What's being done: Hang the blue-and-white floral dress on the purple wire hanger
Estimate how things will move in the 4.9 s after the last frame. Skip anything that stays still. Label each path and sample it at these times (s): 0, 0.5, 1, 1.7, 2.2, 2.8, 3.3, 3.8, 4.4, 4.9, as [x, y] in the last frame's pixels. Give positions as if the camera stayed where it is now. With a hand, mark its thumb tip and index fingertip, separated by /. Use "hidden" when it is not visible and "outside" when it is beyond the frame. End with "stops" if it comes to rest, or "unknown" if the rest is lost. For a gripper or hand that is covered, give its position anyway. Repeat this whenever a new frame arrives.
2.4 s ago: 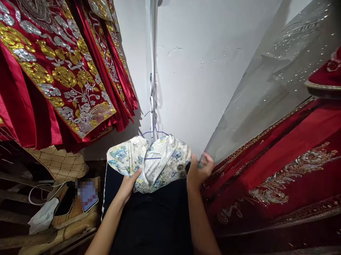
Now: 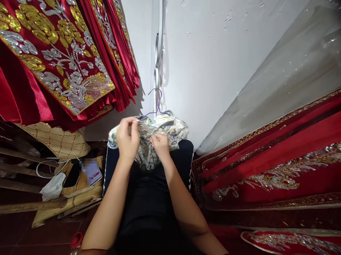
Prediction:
blue-and-white floral dress: [150, 140] [153, 140] [156, 158] [158, 156] [146, 150] [148, 150] [147, 151] [157, 147] [160, 146] [156, 147]
left hand: [136, 124]/[138, 123] [130, 146]/[127, 149] [155, 149]/[157, 152] [143, 154]/[133, 161] [125, 144]/[118, 146] [123, 140]/[114, 141] [127, 132]/[127, 132] [130, 122]/[135, 120] [128, 118]/[129, 114] [129, 117]/[129, 118]
right hand: [153, 138]/[152, 144] [148, 151]/[148, 158] [160, 136]/[153, 145] [166, 136]/[163, 133] [161, 132]/[159, 132] [164, 135]/[167, 139] [160, 142]/[164, 145] [186, 139]/[188, 130] [184, 132]/[175, 135] [179, 129]/[166, 134]

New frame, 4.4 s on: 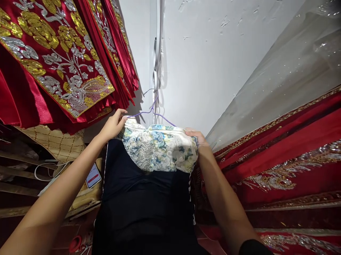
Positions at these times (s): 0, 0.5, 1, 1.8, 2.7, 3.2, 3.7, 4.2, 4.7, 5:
blue-and-white floral dress: [159, 147] [155, 148] [158, 146] [158, 133] [122, 176] [143, 135] [154, 134] [153, 135] [154, 130] [149, 131]
purple wire hanger: [153, 118] [152, 117] [154, 117] [159, 93] [132, 119] [138, 91] [151, 99] [150, 102] stops
left hand: [127, 119]/[129, 115] [129, 118]/[129, 119] [125, 122]/[127, 124] [121, 100]/[122, 96] [123, 147]/[133, 140] [110, 88]/[107, 79] [151, 134]/[148, 134] [153, 144]/[151, 147] [159, 157]/[164, 154] [155, 155]/[159, 153]
right hand: [183, 133]/[174, 136] [178, 130]/[165, 135] [194, 132]/[176, 135] [203, 111]/[198, 115] [157, 162]/[154, 146] [193, 95]/[187, 103] [201, 116]/[193, 119] [198, 122]/[195, 122] [155, 162]/[153, 157] [155, 159]/[158, 160]

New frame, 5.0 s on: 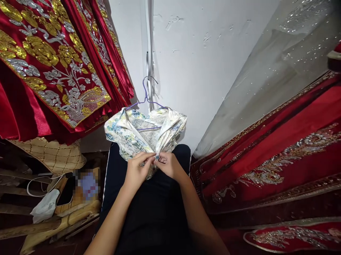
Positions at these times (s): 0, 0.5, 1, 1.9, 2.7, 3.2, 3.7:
blue-and-white floral dress: [147, 136] [150, 136] [151, 139] [150, 139] [167, 139] [151, 139] [141, 152]
purple wire hanger: [147, 108] [147, 108] [147, 108] [147, 108] [153, 112] [151, 110] [150, 113]
left hand: [153, 159]/[157, 157] [155, 158]/[153, 163] [152, 129]/[151, 134] [150, 122]/[148, 126] [140, 118]/[130, 108] [115, 121]/[116, 124] unknown
right hand: [153, 163]/[156, 164] [151, 165]/[156, 169] [155, 163]/[164, 165] [151, 117]/[151, 118] [218, 129]/[227, 131] [191, 139]/[196, 143] [168, 146]/[172, 148]

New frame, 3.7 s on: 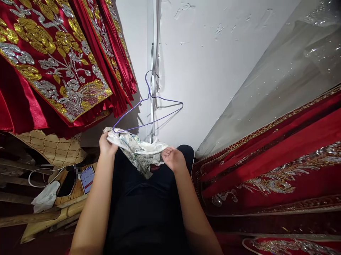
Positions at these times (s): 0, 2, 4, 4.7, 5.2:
blue-and-white floral dress: [141, 151] [145, 149] [151, 138] [122, 181] [141, 136]
purple wire hanger: [150, 110] [150, 110] [147, 104] [114, 129] [159, 102]
right hand: [169, 146]/[173, 149] [168, 128]/[167, 130] [192, 115]/[178, 115] [148, 140]/[149, 118] [172, 124]/[181, 107]

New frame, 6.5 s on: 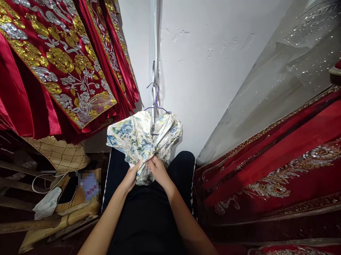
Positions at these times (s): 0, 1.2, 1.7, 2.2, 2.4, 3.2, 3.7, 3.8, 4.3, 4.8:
blue-and-white floral dress: [145, 142] [151, 140] [153, 146] [152, 142] [153, 142] [159, 147] [160, 159] [155, 164] [150, 156] [152, 151]
left hand: [142, 161]/[143, 157] [159, 170]/[158, 173] [156, 121]/[157, 122] [112, 135]/[110, 136] [126, 144]/[125, 144] [151, 143]/[153, 144] [160, 147]/[161, 149] [157, 146]/[160, 147] [137, 163]/[131, 169] [127, 141]/[123, 144]
right hand: [149, 161]/[149, 165] [160, 116]/[158, 121] [158, 126]/[157, 129] [154, 152]/[153, 155] [156, 155]/[156, 158] [163, 140]/[156, 143] [165, 144]/[154, 157] [164, 144]/[153, 156] [159, 133]/[155, 125] [174, 134]/[174, 136]

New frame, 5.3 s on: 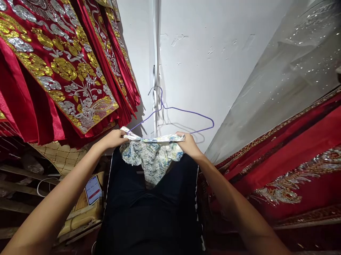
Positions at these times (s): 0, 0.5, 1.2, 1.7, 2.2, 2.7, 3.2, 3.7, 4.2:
blue-and-white floral dress: [153, 156] [156, 156] [160, 152] [162, 149] [160, 146] [160, 146] [127, 170] [152, 142] [160, 147]
purple wire hanger: [166, 120] [164, 120] [160, 117] [156, 113] [157, 114] [153, 109] [119, 145] [151, 105] [155, 117]
left hand: [130, 139]/[124, 141] [129, 124]/[136, 119] [128, 124]/[128, 124] [129, 115]/[130, 112] [128, 121]/[127, 120] [145, 109]/[151, 110] [119, 145]/[118, 150] [140, 131]/[140, 122] [155, 167]/[152, 173]
right hand: [177, 140]/[177, 142] [178, 144]/[183, 123] [192, 133]/[192, 122] [185, 129]/[184, 136] [201, 130]/[188, 130] [212, 145]/[196, 141] [163, 143]/[162, 132] [196, 113]/[193, 112] [195, 149]/[200, 145]

